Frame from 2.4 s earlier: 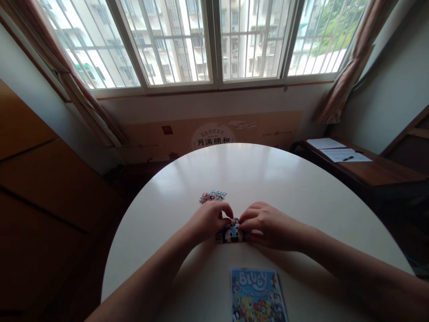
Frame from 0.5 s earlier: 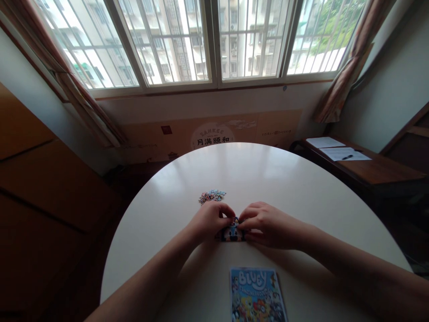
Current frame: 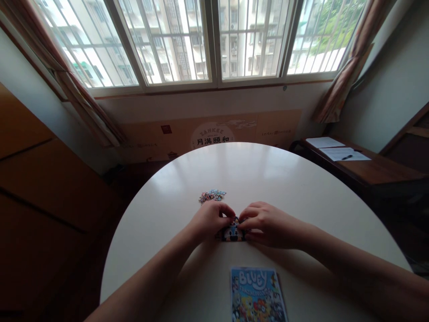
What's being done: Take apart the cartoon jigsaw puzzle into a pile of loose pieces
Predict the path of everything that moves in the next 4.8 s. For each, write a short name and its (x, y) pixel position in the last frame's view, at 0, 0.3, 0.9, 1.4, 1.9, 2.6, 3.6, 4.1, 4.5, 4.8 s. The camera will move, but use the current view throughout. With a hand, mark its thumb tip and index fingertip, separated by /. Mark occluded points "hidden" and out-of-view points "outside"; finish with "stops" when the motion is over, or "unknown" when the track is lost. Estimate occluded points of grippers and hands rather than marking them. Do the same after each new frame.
multicolored jigsaw piece: (234, 218) (233, 216) (205, 193) hidden hidden hidden hidden hidden hidden hidden
left hand: (232, 221)/(237, 220) (230, 219)/(235, 218) (208, 194)/(208, 193) (201, 190)/(201, 190) (230, 219)/(234, 218) (231, 222)/(232, 221) (206, 195)/(208, 195) (204, 194)/(204, 194) (207, 193)/(208, 193) (230, 215)/(233, 213)

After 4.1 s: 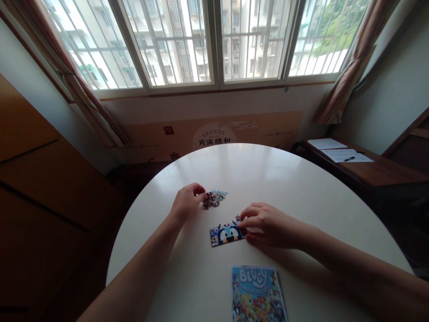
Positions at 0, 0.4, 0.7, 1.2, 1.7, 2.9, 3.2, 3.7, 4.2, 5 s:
assembled cartoon jigsaw section: (228, 233) (224, 234) (228, 233) (230, 233) (227, 233) (224, 233) (223, 233) (224, 232) (229, 230) (245, 223)
left hand: (205, 194)/(205, 194) (208, 193)/(209, 193) (231, 214)/(234, 213) (232, 219)/(235, 217) (230, 217)/(234, 216) (208, 191)/(210, 189) (215, 192)/(213, 190) (215, 190)/(216, 190) (213, 192)/(215, 193) (229, 221)/(228, 219)
right hand: (247, 237)/(238, 232) (243, 235)/(237, 235) (242, 236)/(236, 235) (249, 249)/(236, 237) (250, 249)/(235, 240) (248, 243)/(236, 238) (248, 242)/(237, 237) (247, 241)/(237, 237) (252, 238)/(243, 236) (256, 206)/(248, 204)

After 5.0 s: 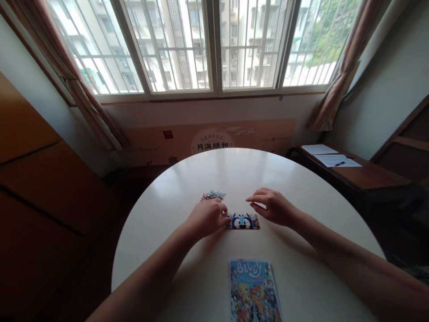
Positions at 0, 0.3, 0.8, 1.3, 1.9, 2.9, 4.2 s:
assembled cartoon jigsaw section: (243, 222) (243, 222) (235, 222) (232, 223) stops
left hand: (228, 220)/(227, 218) (228, 221)/(227, 219) (227, 221)/(227, 218) (224, 219)/(228, 220) (210, 206)/(209, 205) (229, 224)/(231, 223) (231, 230)/(230, 224)
right hand: (252, 205)/(245, 204) (251, 207)/(243, 207) (241, 228)/(233, 227) (240, 229)/(231, 229) (240, 228)/(234, 229) stops

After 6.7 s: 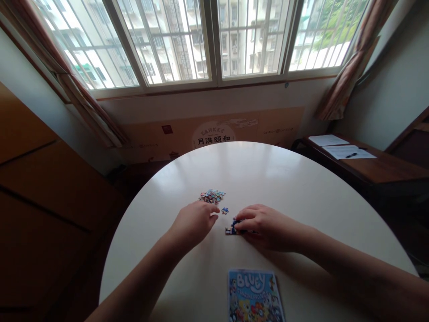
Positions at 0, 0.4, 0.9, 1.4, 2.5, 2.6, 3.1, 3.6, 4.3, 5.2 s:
blue jigsaw piece: (225, 210) (225, 207) (227, 201) (225, 197) (225, 197) (225, 197) (225, 197) (225, 197) (225, 197) hidden
jigsaw corner piece: (228, 232) (228, 232) (228, 232) (228, 232) (229, 230) (229, 229) (228, 228) (226, 220) hidden hidden
left hand: (217, 213)/(221, 212) (218, 220)/(225, 212) (218, 218)/(227, 207) (221, 215)/(224, 214) (225, 231)/(228, 231) (225, 231)/(228, 231) (223, 230)/(228, 230) (221, 219)/(222, 223) (214, 201)/(212, 205) (231, 221)/(232, 219)

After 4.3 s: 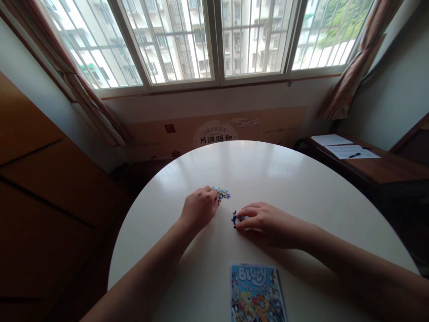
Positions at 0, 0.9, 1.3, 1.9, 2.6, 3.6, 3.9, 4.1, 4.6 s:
left hand: (217, 198)/(214, 202) (233, 217)/(234, 216) (231, 222)/(233, 218) (230, 224)/(232, 218) (234, 219)/(237, 218) stops

